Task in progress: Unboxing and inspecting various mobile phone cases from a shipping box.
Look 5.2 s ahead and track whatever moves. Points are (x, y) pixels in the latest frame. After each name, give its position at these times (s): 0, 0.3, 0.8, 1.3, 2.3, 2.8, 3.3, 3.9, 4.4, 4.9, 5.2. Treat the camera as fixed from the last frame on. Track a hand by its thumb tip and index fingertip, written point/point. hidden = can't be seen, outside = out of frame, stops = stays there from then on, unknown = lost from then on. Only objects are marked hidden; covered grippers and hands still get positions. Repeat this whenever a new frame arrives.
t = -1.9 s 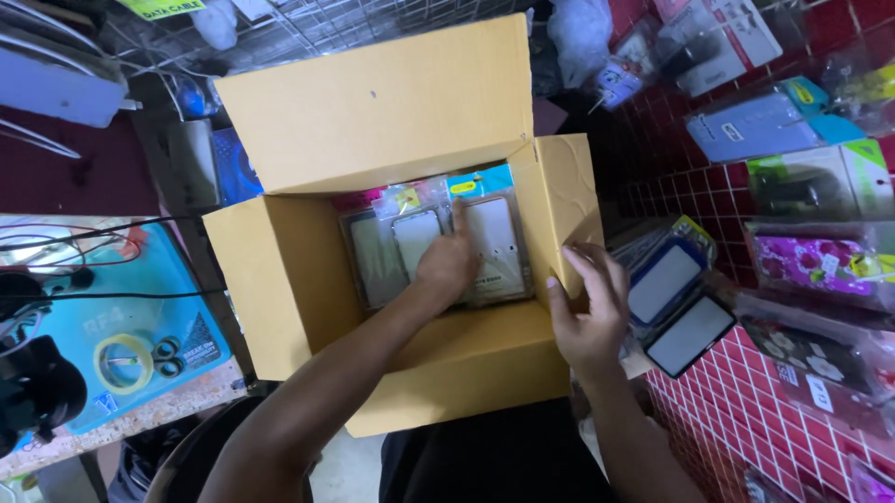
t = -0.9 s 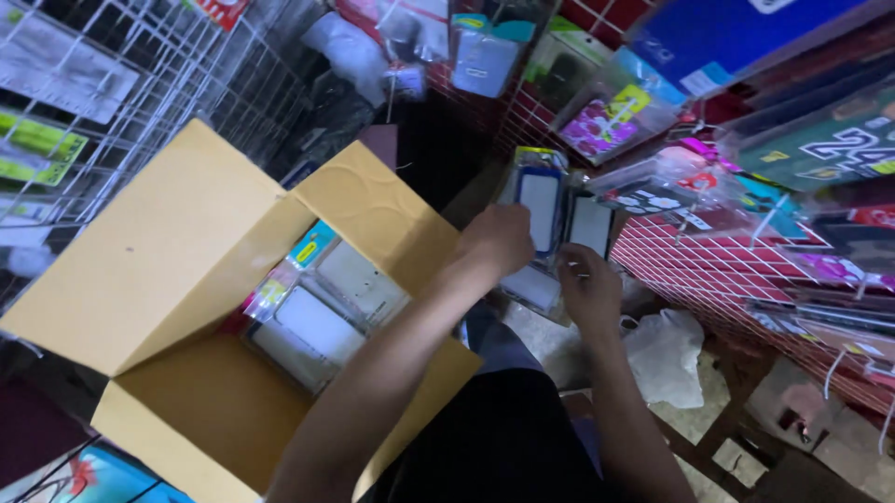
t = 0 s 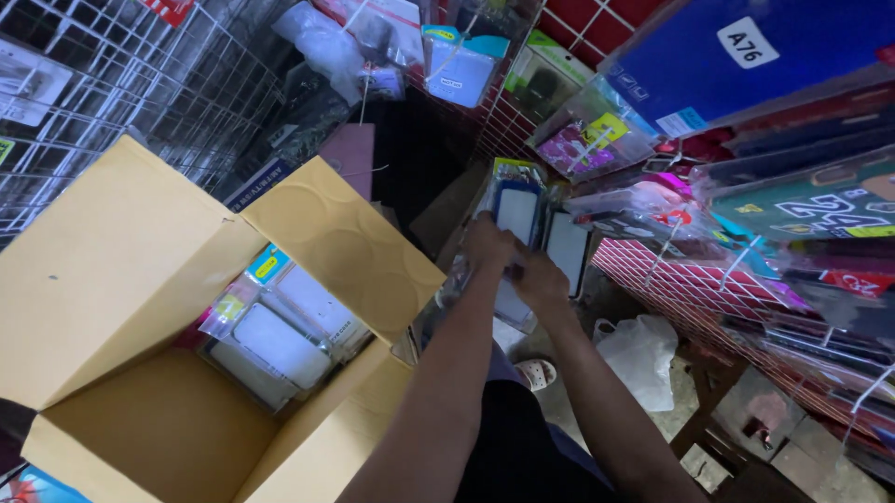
blue phone case with white insert: (516, 217) (520, 217) (511, 227) (497, 228) (209, 357) (221, 318) (218, 299) (222, 299) (191, 329) (187, 317) (219, 311)
clear plastic sleeve with pink lettering: (515, 207) (519, 207) (511, 218) (502, 211) (231, 310) (252, 289) (262, 289) (267, 285) (258, 251) (245, 226) (271, 202)
left hand: (508, 233)/(490, 219) (504, 227)/(495, 217) (489, 218)/(478, 211) (464, 244)/(449, 224) (89, 494)/(41, 467) outside outside outside outside outside outside/(4, 494)
right hand: (512, 271)/(517, 236) (521, 267)/(520, 237) (524, 243)/(527, 242) (509, 259)/(515, 228) (199, 399)/(191, 374) (180, 383)/(173, 362) (169, 366)/(163, 352) (180, 362)/(173, 351) (187, 375)/(174, 339) (228, 368)/(159, 352) (236, 349)/(196, 317)

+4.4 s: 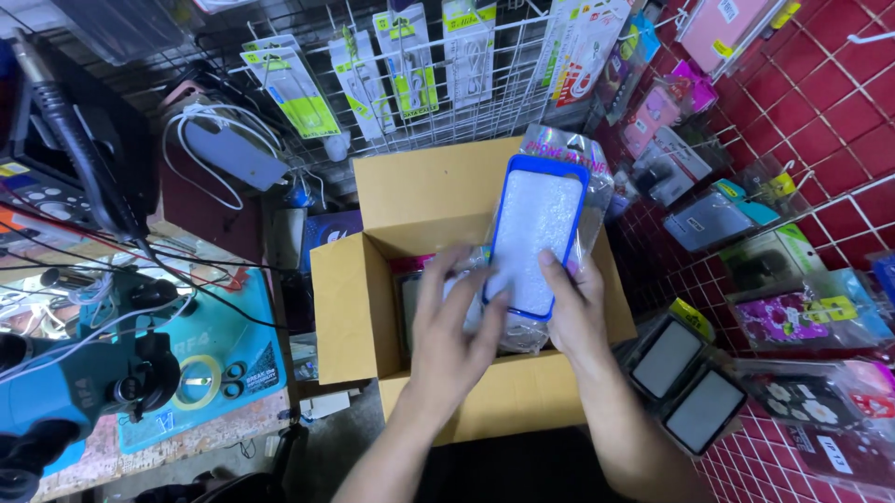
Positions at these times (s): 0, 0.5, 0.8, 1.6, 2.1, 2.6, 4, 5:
blue phone case with white insert: (537, 238) (547, 228) (560, 239) (511, 338) (508, 330) (518, 320) (545, 302) (540, 238)
clear plastic sleeve with pink lettering: (545, 231) (564, 210) (584, 208) (574, 217) (572, 218) (595, 218) (568, 202) (548, 220)
left hand: (493, 297)/(489, 272) (563, 291)/(518, 222) (566, 302)/(531, 229) (496, 399)/(492, 338) (486, 389)/(491, 330) (509, 372)/(501, 316) (520, 386)/(540, 340) (507, 328)/(506, 290)
right hand: (546, 256)/(544, 233) (603, 263)/(549, 232) (601, 259)/(559, 231) (624, 219)/(595, 185) (624, 228)/(587, 205) (644, 237)/(607, 192) (585, 266)/(580, 185) (561, 311)/(510, 269)

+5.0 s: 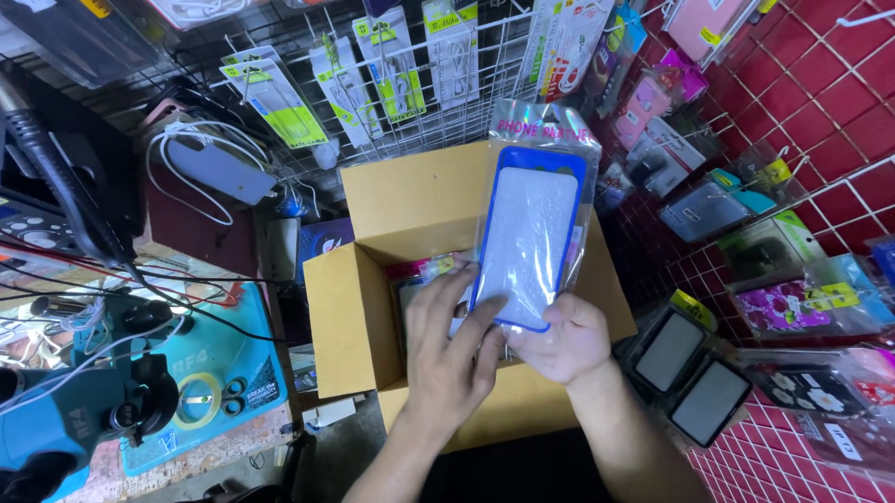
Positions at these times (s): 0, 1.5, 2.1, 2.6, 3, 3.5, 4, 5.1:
blue phone case with white insert: (529, 239) (513, 239) (506, 236) (507, 239) (512, 245) (496, 251) (497, 249) (462, 301)
clear plastic sleeve with pink lettering: (536, 221) (514, 221) (503, 218) (506, 218) (511, 221) (493, 228) (494, 225) (462, 288)
left hand: (499, 332)/(496, 294) (485, 323)/(484, 317) (490, 320)/(485, 312) (492, 308)/(477, 316) (491, 308)/(485, 305) (475, 314)/(470, 318) (474, 312)/(470, 314) (453, 317)/(447, 303)
right hand: (553, 311)/(501, 271) (553, 279)/(575, 208) (537, 304)/(554, 294) (533, 305)/(547, 295) (531, 301)/(561, 227) (552, 313)/(544, 321) (519, 317)/(528, 280) (550, 292)/(562, 263)

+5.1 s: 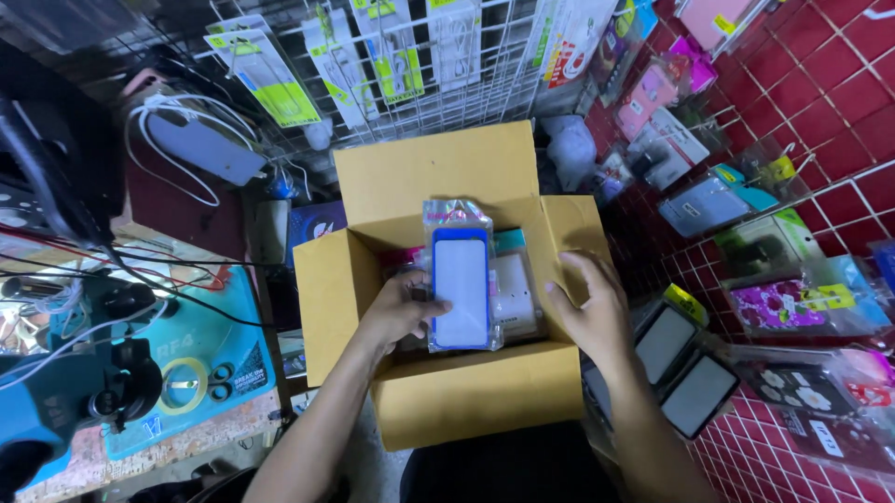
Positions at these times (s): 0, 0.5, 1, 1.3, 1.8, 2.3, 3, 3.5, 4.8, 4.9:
blue phone case with white insert: (460, 288) (490, 300) (507, 305) (506, 301) (514, 287) stops
clear plastic sleeve with pink lettering: (460, 275) (491, 290) (503, 295) (504, 290) (512, 276) stops
dark purple phone case with white insert: (663, 342) (663, 342) (663, 342) (663, 342) (663, 342) (663, 342) (678, 334) (679, 336) (679, 303) (639, 287)
clear sleeve with yellow CASE header: (668, 331) (668, 331) (668, 331) (668, 331) (668, 331) (668, 331) (683, 327) (682, 328) (681, 285) (640, 269)
left hand: (450, 307)/(445, 292) (478, 307)/(477, 304) (487, 311)/(473, 256) (502, 310)/(476, 248) (555, 282)/(546, 270) (690, 368)/(682, 363) (660, 357)/(643, 324) (657, 348)/(640, 328) (658, 312)/(651, 305) (617, 299)/(610, 288)
right hand: (550, 284)/(564, 254) (558, 291)/(566, 264) (556, 293)/(560, 264) (560, 293)/(567, 265) (648, 328)/(657, 317) (739, 416)/(744, 409) (656, 364)/(678, 360) (666, 364)/(676, 365) (690, 339)/(702, 308) (650, 329)/(665, 284)

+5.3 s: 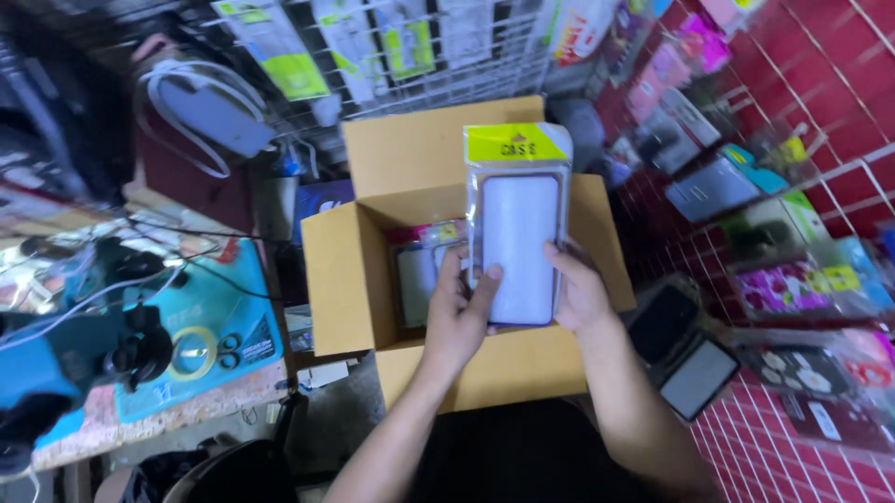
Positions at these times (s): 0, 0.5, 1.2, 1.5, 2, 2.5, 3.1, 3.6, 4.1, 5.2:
dark purple phone case with white insert: (520, 250) (491, 239) (497, 210) (507, 221) (513, 211) (524, 181) (552, 156) (574, 147) (594, 151) (567, 158)
clear sleeve with yellow CASE header: (519, 231) (492, 221) (499, 238) (504, 248) (503, 237) (521, 210) (533, 203) (551, 179) (570, 177) (545, 203)
left hand: (495, 268)/(487, 246) (503, 292)/(465, 250) (453, 278)/(466, 209) (449, 271)/(483, 216) (447, 266)/(486, 213) (506, 295)/(505, 254) (500, 297)/(497, 304) (477, 268)/(447, 251) (460, 252)/(469, 243) (420, 223)/(380, 169)
right hand: (550, 247)/(528, 223) (517, 233)/(487, 222) (546, 245)/(503, 213) (541, 251)/(501, 222) (524, 239)/(501, 212) (529, 215)/(527, 188) (562, 186)/(527, 176) (576, 183)/(545, 164) (587, 188)/(554, 166) (571, 194)/(541, 176)

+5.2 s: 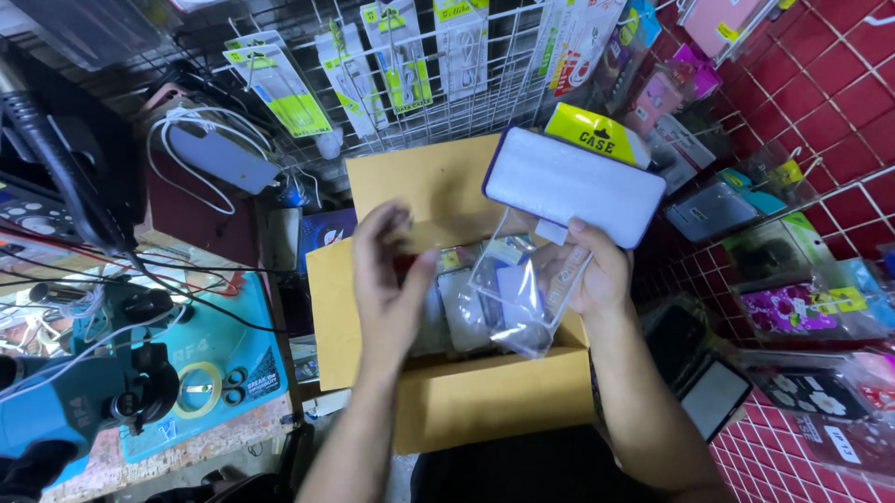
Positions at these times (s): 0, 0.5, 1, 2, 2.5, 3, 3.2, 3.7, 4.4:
dark purple phone case with white insert: (575, 187) (594, 197) (538, 248) (515, 311) (514, 293) (528, 284) (537, 283) (532, 272) (547, 289)
clear sleeve with yellow CASE header: (554, 231) (562, 236) (627, 179) (588, 186) (598, 187) (604, 190) (602, 175) (574, 178) (581, 184)
left hand: (436, 258)/(396, 206) (559, 251)/(587, 174) (517, 302)/(523, 231) (506, 360)/(500, 297) (516, 341)/(498, 279) (533, 336)/(510, 272) (550, 334)/(518, 270) (547, 326)/(505, 263) (510, 364)/(514, 320)
right hand: (581, 224)/(550, 205) (591, 257)/(577, 210) (687, 220)/(612, 156) (627, 204)/(599, 153) (637, 215)/(606, 154) (654, 229)/(603, 165) (614, 247)/(586, 169) (588, 265)/(522, 203) (606, 232)/(565, 163)

